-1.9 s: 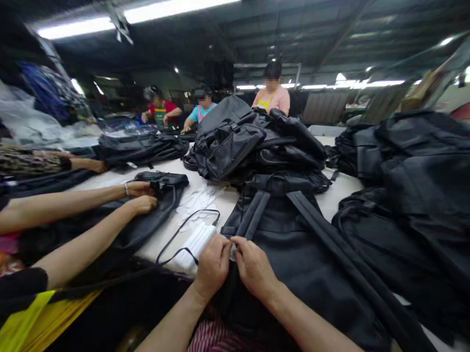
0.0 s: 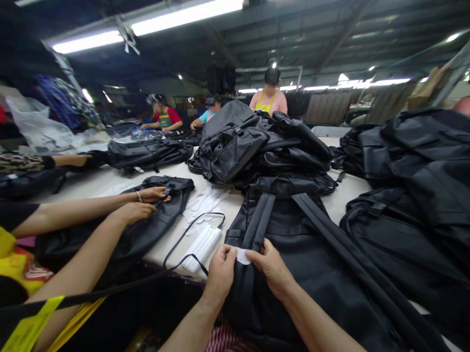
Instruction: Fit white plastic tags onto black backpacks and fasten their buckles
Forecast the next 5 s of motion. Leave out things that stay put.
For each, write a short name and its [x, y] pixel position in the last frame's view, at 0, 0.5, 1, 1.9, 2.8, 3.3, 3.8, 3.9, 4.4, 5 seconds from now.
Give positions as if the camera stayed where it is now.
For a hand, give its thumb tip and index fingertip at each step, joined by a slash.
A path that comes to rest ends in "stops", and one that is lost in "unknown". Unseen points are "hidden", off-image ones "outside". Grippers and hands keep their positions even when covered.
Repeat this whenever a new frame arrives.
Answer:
black backpack: [294, 262] [286, 256] [279, 252] [288, 265] [279, 272] [292, 289] [314, 304] [311, 299] [305, 286] [298, 273]
right hand: [247, 251]/[250, 239] [276, 283]/[259, 251] [322, 231]/[327, 242] [334, 316]/[332, 325] [338, 348]/[324, 295] outside/[315, 298] outside outside outside [338, 290]/[337, 296]

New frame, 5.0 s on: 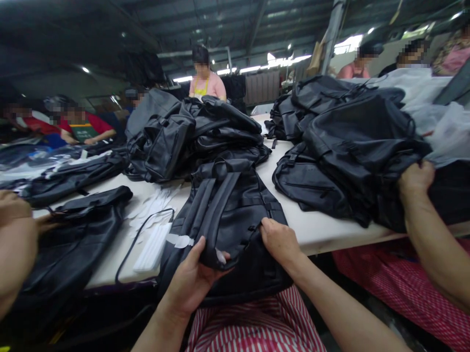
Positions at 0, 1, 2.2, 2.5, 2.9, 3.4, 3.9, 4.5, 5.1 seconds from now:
black backpack: [229, 227] [222, 228] [221, 229] [221, 228] [221, 229] [218, 231] [219, 231] [219, 231] [220, 235]
left hand: [208, 242]/[218, 253] [225, 250]/[229, 242] [226, 255]/[232, 244] [220, 250]/[227, 240] [207, 234]/[211, 227] [229, 260]/[238, 243] [227, 257]/[236, 254] [236, 271]/[237, 284] [239, 265]/[246, 258]
right hand: [263, 226]/[264, 231] [240, 240]/[239, 242] [251, 250]/[251, 238] [242, 255]/[242, 243] [245, 269]/[241, 266] [243, 247]/[245, 254] [238, 246]/[244, 250] [236, 244]/[237, 242] [235, 249]/[239, 246]

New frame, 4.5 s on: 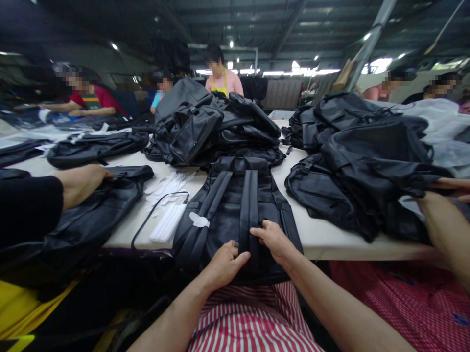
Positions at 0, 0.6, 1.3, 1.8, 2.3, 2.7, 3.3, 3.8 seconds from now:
black backpack: [236, 217] [237, 221] [236, 218] [242, 219] [246, 218] [248, 218] [248, 219] [242, 216]
left hand: [250, 254]/[248, 266] [253, 249]/[258, 246] [247, 237]/[245, 244] [250, 238]/[248, 241] [253, 232]/[257, 233] [255, 232]/[259, 231] [257, 229]/[259, 234] [259, 231]/[259, 235]
right hand: [251, 231]/[251, 230] [250, 235]/[252, 234] [249, 233]/[255, 231] [255, 225]/[258, 226] [260, 220]/[268, 228] [259, 217]/[265, 226] [259, 218]/[268, 227] [261, 216]/[269, 226]

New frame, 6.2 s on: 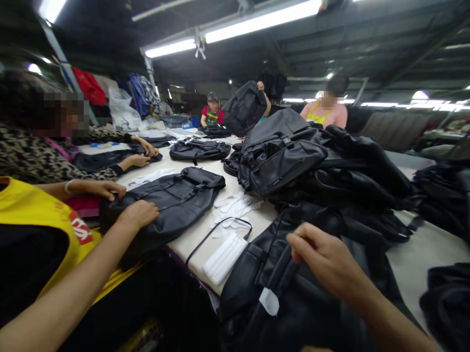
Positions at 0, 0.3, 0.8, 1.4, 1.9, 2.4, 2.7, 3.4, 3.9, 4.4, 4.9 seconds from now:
black backpack: [312, 288] [309, 272] [307, 287] [304, 310] [321, 333] [328, 342] [324, 343] [323, 326] [339, 341] [345, 348] [339, 330]
white plastic tag: hidden hidden hidden [306, 251] outside outside outside [419, 350] outside outside outside
left hand: [223, 244]/[229, 253] [157, 211]/[155, 216] unknown
right hand: [291, 239]/[294, 256] [246, 204]/[250, 210] [244, 213]/[244, 213] [337, 280]/[336, 284] outside [304, 256]/[306, 261] [325, 215]/[328, 223] outside outside outside outside

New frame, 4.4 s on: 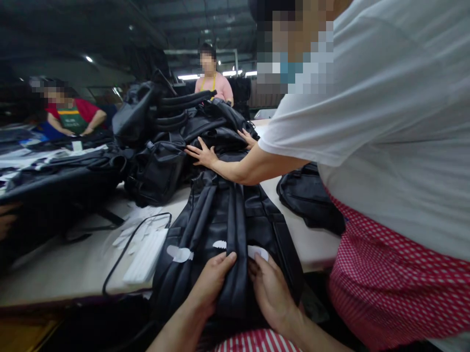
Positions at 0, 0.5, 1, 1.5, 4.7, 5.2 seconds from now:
white plastic tag: [251, 251] [233, 251] [229, 247] [226, 247] hidden hidden
left hand: [238, 253]/[244, 256] [237, 253]/[241, 257] [238, 250]/[238, 255] [235, 248]/[238, 248] unknown
right hand: [256, 254]/[250, 248] [251, 251]/[247, 250] [254, 248]/[250, 240] [262, 243]/[255, 233] unknown

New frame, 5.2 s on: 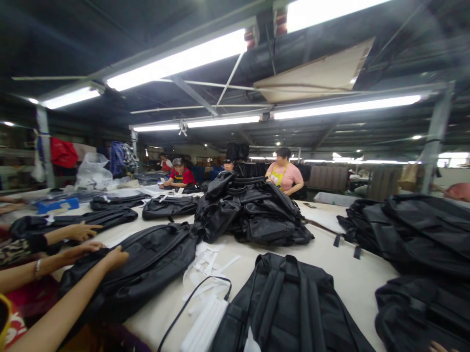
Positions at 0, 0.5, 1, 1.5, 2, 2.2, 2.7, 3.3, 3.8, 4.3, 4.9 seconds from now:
black backpack: hidden [298, 349] outside outside outside outside outside outside outside outside outside

